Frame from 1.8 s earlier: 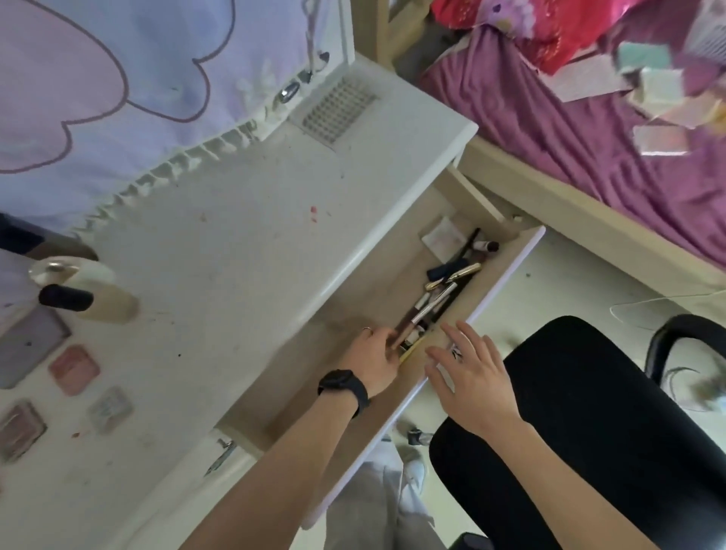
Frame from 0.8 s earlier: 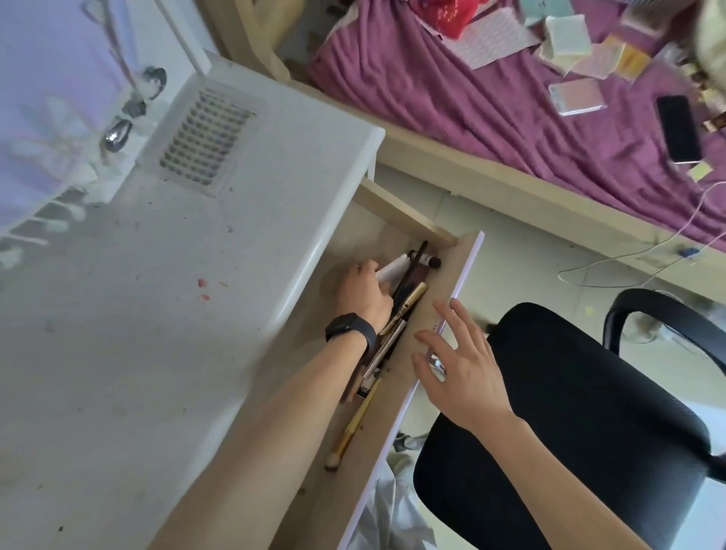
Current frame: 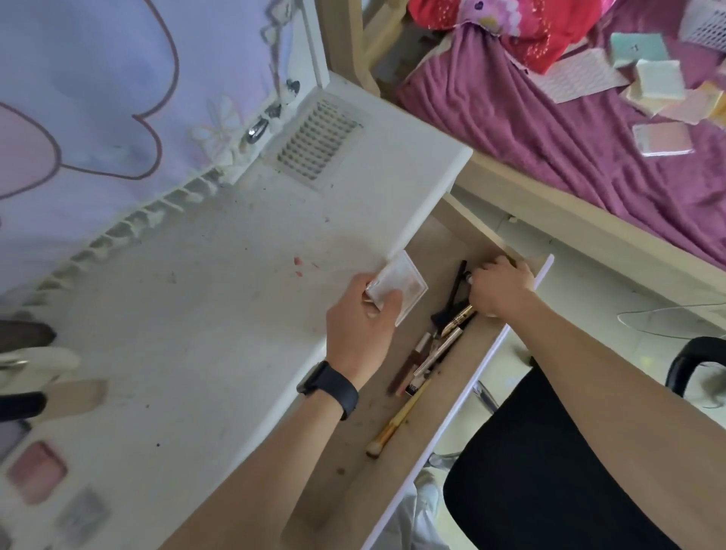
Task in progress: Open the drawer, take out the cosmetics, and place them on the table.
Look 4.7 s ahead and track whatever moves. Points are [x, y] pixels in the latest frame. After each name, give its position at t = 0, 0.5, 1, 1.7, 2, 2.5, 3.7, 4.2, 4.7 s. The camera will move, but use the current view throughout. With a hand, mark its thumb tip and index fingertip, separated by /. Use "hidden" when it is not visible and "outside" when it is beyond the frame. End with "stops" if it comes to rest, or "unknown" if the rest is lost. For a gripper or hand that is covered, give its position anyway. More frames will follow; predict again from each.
clear square eyeshadow palette: [397, 287] [376, 288] [332, 329] [50, 497] outside outside outside outside outside
pink lip gloss and black-capped white tube: hidden hidden [426, 308] [141, 349] [76, 312] [75, 310] [85, 305] stops
left hand: [393, 289]/[386, 279] [374, 287]/[368, 280] [329, 336]/[323, 330] [11, 518]/[8, 512] outside outside outside outside [373, 455]/[366, 426]
right hand: [476, 289]/[477, 286] [486, 300]/[477, 276] [434, 309]/[428, 325] [103, 355]/[156, 369] [38, 324]/[89, 321] [40, 328]/[100, 295] [128, 516]/[146, 461] [246, 518]/[233, 504] [427, 440]/[427, 424]

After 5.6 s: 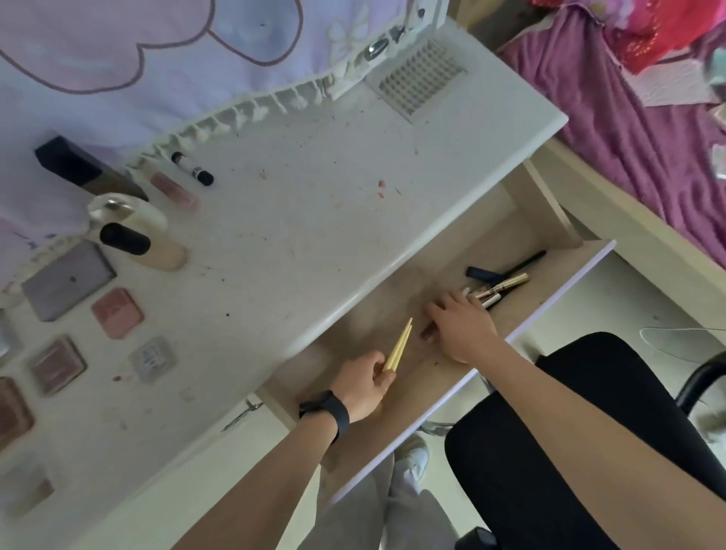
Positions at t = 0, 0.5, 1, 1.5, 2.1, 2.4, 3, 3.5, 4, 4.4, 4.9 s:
pair of yellow makeup brushes: [396, 349] [386, 348] [348, 318] [277, 245] [222, 154] [202, 148] [215, 166] [238, 205] [263, 313] [190, 348] [174, 346]
bunch of brown and peach makeup pens: [432, 329] [430, 323] [427, 316] [358, 257] [268, 169] [249, 165] stops
left hand: [394, 369]/[387, 370] [387, 351]/[384, 355] [356, 315]/[358, 306] [284, 233]/[281, 237] [236, 162]/[244, 164] [232, 170]/[199, 144] [235, 187]/[214, 188] [254, 227]/[255, 245] [268, 339]/[277, 342] [150, 388]/[137, 357] [158, 372]/[151, 352]
right hand: [436, 327]/[427, 302] [433, 328]/[429, 320] [414, 314]/[415, 321] [347, 220]/[345, 230] [259, 162]/[265, 137] [255, 175]/[255, 153] [269, 199]/[260, 176] [290, 220]/[293, 199] [256, 319]/[257, 330] [181, 351]/[195, 345] [180, 358]/[189, 340]

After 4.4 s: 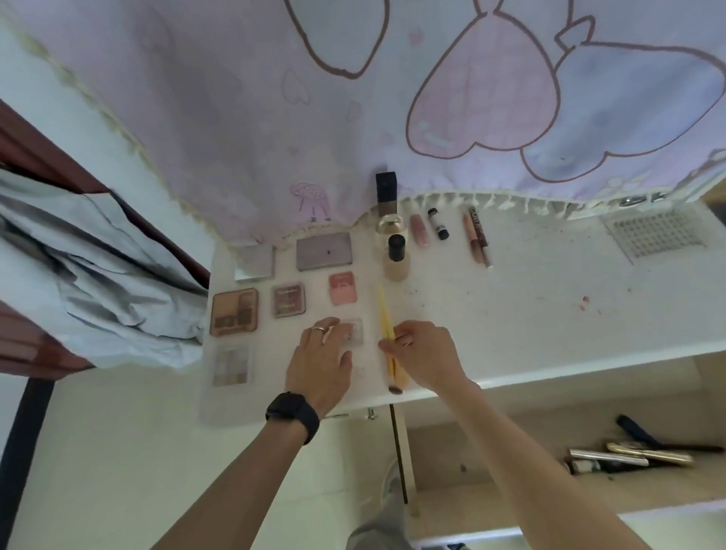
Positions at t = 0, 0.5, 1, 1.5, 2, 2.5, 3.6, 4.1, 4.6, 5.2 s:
pair of yellow makeup brushes: [389, 340] [375, 332] [391, 355] stops
bunch of brown and peach makeup pens: [476, 236] [476, 236] [476, 236] [473, 231] [456, 238] [454, 245] [441, 226] stops
white makeup pen and small black-and-white bottle: [604, 459] [604, 459] [604, 459] [604, 459] [604, 459] [604, 459] [625, 459] [589, 463] [599, 460] [501, 246]
gold makeup pen and long thin black brush: [653, 454] [653, 454] [653, 454] [653, 454] [653, 454] [653, 454] [648, 450] [628, 451] [659, 438] [590, 328]
left hand: [345, 352]/[346, 325] [353, 344]/[353, 327] [392, 315]/[401, 306] [443, 228]/[446, 205] [439, 233]/[446, 213] [442, 228]/[449, 208] [613, 468]/[602, 450] [576, 465]/[568, 459] [597, 475]/[594, 477] [514, 250]/[510, 252]
right hand: [383, 339]/[388, 340] [375, 343]/[381, 334] [434, 317]/[437, 315] [478, 264]/[482, 231] [461, 253]/[459, 240] [460, 258]/[463, 236] [678, 466]/[654, 432] [661, 449]/[646, 434] [690, 450]/[672, 439] [592, 309]/[583, 323]

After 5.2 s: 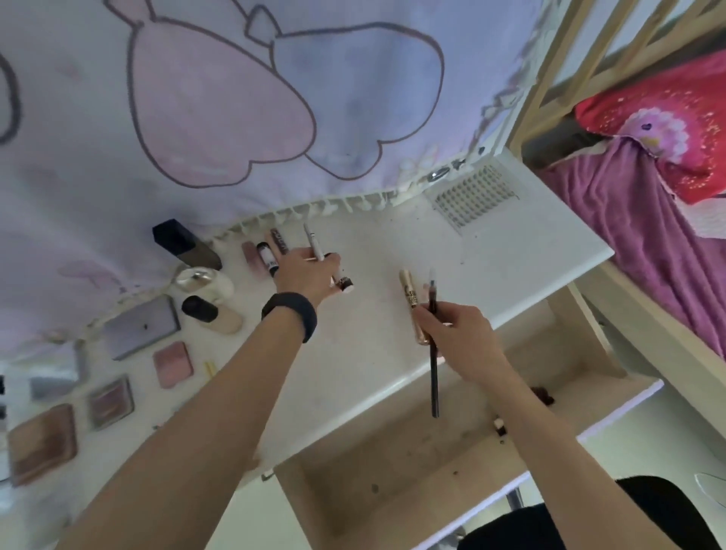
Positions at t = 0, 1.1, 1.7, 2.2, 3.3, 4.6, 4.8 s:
white makeup pen and small black-and-white bottle: [326, 261] [307, 254] [299, 257] stops
gold makeup pen and long thin black brush: [424, 323] [333, 245] [310, 247] [319, 251] stops
beige concealer tube with black cap: [500, 428] [500, 428] hidden hidden [516, 410] [442, 440] [454, 414]
navy blue lipstick: [542, 396] [542, 396] [542, 396] [542, 396] [542, 396] [508, 389] [516, 389]
left hand: [339, 261]/[337, 264] [310, 287]/[296, 234] [306, 276]/[290, 241] [305, 278]/[287, 245] [522, 416]/[511, 403] [451, 449]/[437, 453] [466, 423]/[460, 427]
right hand: [418, 306]/[414, 323] [344, 241]/[341, 238] [315, 251]/[312, 243] [336, 259]/[323, 246] [562, 441]/[557, 442] [513, 388]/[515, 397] [527, 384]/[511, 403]

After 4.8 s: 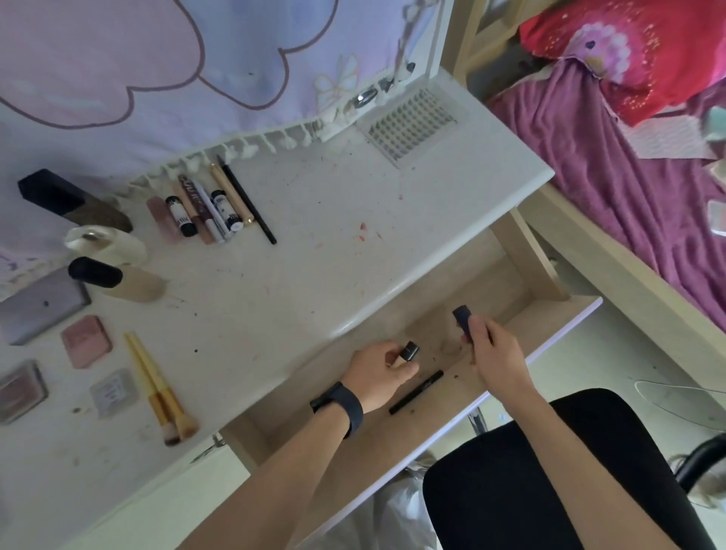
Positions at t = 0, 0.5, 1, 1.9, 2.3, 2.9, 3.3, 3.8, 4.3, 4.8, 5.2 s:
beige concealer tube with black cap: [405, 355] [322, 208] [269, 186] [248, 184] stops
navy blue lipstick: [464, 322] [412, 243] [307, 190] [260, 178] stops
black eyeliner pencil: [416, 392] [416, 392] [416, 392] [416, 392] [416, 392] [409, 399] [407, 408] [407, 321] [285, 173] [278, 176] [278, 176]
left hand: [416, 362]/[411, 366] [334, 195]/[327, 198] [261, 158]/[237, 160] [239, 219]/[226, 173] [287, 278]/[274, 234] [315, 303]/[306, 266] [315, 303]/[306, 265] [316, 302]/[307, 263] [320, 307]/[309, 266] [319, 309]/[308, 267] [317, 303]/[304, 263]
right hand: [474, 316]/[460, 337] [414, 251]/[406, 224] [305, 197]/[309, 176] [265, 198]/[256, 165] [386, 288]/[374, 267] [429, 393]/[420, 389] [422, 395]/[418, 383] [415, 334]/[401, 322] [296, 186]/[292, 175] [292, 191]/[283, 176] [455, 332]/[464, 316]

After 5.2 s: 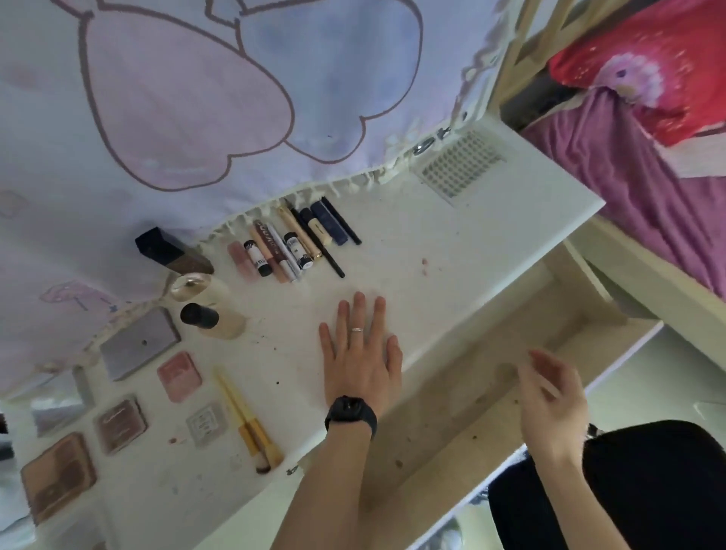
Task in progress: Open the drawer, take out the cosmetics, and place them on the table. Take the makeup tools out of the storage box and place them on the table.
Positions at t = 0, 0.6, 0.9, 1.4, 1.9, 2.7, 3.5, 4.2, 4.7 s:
wooden drawer with lilac front: [482, 408] [482, 408] [496, 398] [466, 359] [456, 338] [552, 316] hidden hidden hidden
left hand: [388, 337]/[372, 299] [389, 339]/[378, 300] [392, 337]/[379, 297] [397, 338]/[379, 296] [428, 375]/[378, 296] [491, 390]/[480, 356] unknown
right hand: [527, 363]/[533, 348] [519, 439]/[495, 418] [523, 431]/[498, 424] [489, 371]/[473, 364] [457, 341]/[439, 341] outside/[698, 494] unknown

